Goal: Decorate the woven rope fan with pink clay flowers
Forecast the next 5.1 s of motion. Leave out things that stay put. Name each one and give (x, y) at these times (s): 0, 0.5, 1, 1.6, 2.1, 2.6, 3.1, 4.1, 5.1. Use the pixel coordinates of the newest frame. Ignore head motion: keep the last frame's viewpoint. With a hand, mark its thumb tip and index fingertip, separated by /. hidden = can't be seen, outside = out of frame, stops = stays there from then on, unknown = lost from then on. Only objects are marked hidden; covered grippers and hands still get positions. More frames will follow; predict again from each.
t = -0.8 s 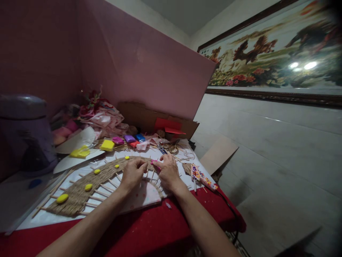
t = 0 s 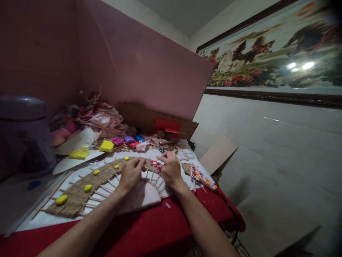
pink clay in clear plastic bag: (117, 141) (117, 141) (117, 141) (117, 141) (117, 141) (117, 141) (117, 141) (140, 152) (149, 157)
left hand: (145, 161)/(145, 165) (115, 145)/(117, 146) (124, 146)/(126, 157) (126, 150)/(129, 155) (121, 149)/(125, 152) (142, 158)/(142, 167) (132, 155)/(135, 158) (134, 147)/(137, 148) (144, 154)/(145, 151)
right hand: (161, 161)/(156, 158) (169, 154)/(170, 157) (170, 153)/(170, 158) (194, 152)/(186, 155) (182, 151)/(183, 155) (178, 154)/(176, 156) (145, 141)/(140, 140) (141, 157)/(140, 155) (157, 161)/(149, 155)

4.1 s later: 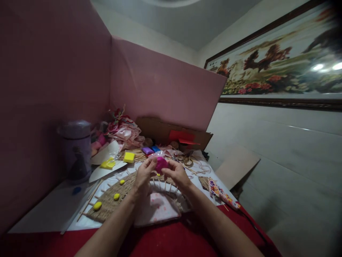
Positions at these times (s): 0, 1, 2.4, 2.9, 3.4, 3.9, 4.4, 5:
pink clay in clear plastic bag: (160, 163) (168, 169) (168, 169) (168, 166) (163, 168) (166, 167) (162, 168) (165, 169)
left hand: (157, 159)/(158, 160) (166, 167)/(166, 163) (167, 169)/(165, 167) (170, 171)/(168, 166) (168, 173)/(167, 162) (169, 170)/(167, 170) (169, 174)/(169, 181) (165, 174)/(164, 181)
right hand: (163, 169)/(162, 167) (177, 173)/(170, 167) (180, 176)/(172, 167) (172, 173)/(171, 177) (169, 177)/(167, 176) (176, 173)/(172, 175) (171, 176)/(168, 178) (174, 174)/(171, 174)

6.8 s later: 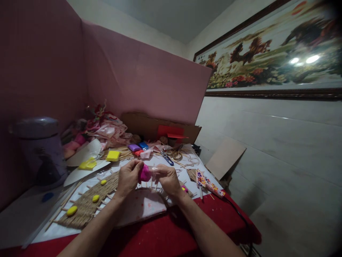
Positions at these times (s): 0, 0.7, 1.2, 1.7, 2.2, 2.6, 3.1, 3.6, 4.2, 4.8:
pink clay in clear plastic bag: (145, 173) (146, 172) (144, 177) (143, 176) (144, 175) (143, 177) (151, 165) (149, 166) (146, 168) (146, 169)
left hand: (145, 161)/(144, 167) (145, 161)/(144, 165) (144, 161)/(144, 163) (142, 159)/(143, 161) (143, 160)/(143, 161) (143, 161)/(143, 162) (152, 166)/(153, 161) (147, 161)/(146, 165) (145, 159)/(143, 165) (145, 160)/(145, 167)
right hand: (157, 177)/(149, 173) (156, 175)/(147, 171) (152, 181)/(143, 177) (154, 181)/(141, 176) (155, 182)/(142, 178) (155, 185)/(143, 184) (156, 171)/(153, 169) (158, 168)/(154, 162) (156, 170)/(151, 163) (156, 171)/(150, 167)

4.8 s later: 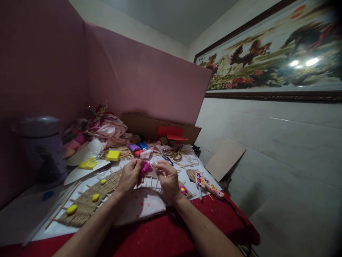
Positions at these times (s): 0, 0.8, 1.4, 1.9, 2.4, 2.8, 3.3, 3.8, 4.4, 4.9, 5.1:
left hand: (146, 160)/(145, 166) (144, 160)/(143, 167) (145, 160)/(144, 165) (146, 161)/(146, 168) (146, 161)/(145, 166) (148, 163)/(148, 166) (144, 161)/(144, 164) (147, 165)/(147, 170) (154, 171)/(152, 166) (150, 169)/(150, 168) (149, 171)/(150, 170)
right hand: (156, 171)/(150, 167) (153, 170)/(147, 167) (155, 172)/(146, 165) (152, 173)/(147, 170) (153, 177)/(146, 166) (153, 177)/(148, 170) (149, 177)/(147, 168) (156, 174)/(147, 172) (153, 168)/(150, 170) (151, 170)/(147, 171) (150, 174)/(148, 171)

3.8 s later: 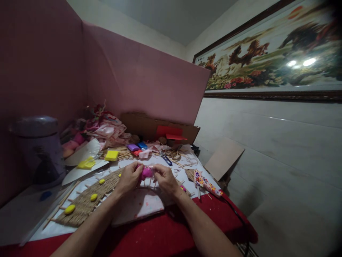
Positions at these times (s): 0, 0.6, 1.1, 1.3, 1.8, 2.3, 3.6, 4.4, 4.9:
left hand: (146, 165)/(146, 170) (153, 170)/(151, 166) (148, 169)/(148, 167) (148, 170)/(148, 169) (149, 167)/(147, 164) (148, 170)/(149, 166) (144, 167)/(143, 163) (149, 168)/(148, 166) (152, 170)/(150, 167)

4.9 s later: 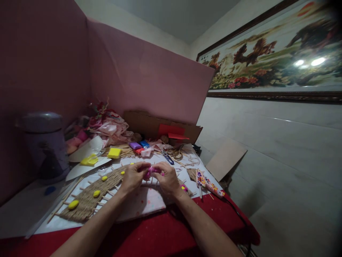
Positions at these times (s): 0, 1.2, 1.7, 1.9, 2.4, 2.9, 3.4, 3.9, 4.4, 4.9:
pink clay in clear plastic bag: (148, 172) (146, 170) (147, 171) (147, 172) (149, 173) (145, 170) (146, 169) (149, 168) (142, 163) (147, 171)
small lump of pink clay: (158, 171) (165, 162) (165, 169) (161, 172) (157, 173) (164, 166) (164, 168) (163, 169) (163, 171) (166, 170)
left hand: (154, 168)/(152, 165) (150, 166)/(147, 163) (152, 166)/(148, 164) (152, 167)/(149, 164) (153, 169)/(152, 166) (149, 165)/(146, 162) (150, 164)/(147, 161) (152, 166)/(150, 160) (150, 164)/(144, 153) (153, 166)/(150, 158)
right hand: (152, 172)/(150, 171) (166, 165)/(164, 160) (158, 166)/(156, 166) (155, 170)/(152, 169) (152, 174)/(151, 176) (164, 158)/(164, 165) (153, 170)/(148, 169) (150, 172)/(145, 176) (153, 167)/(155, 166) (156, 166)/(157, 170)

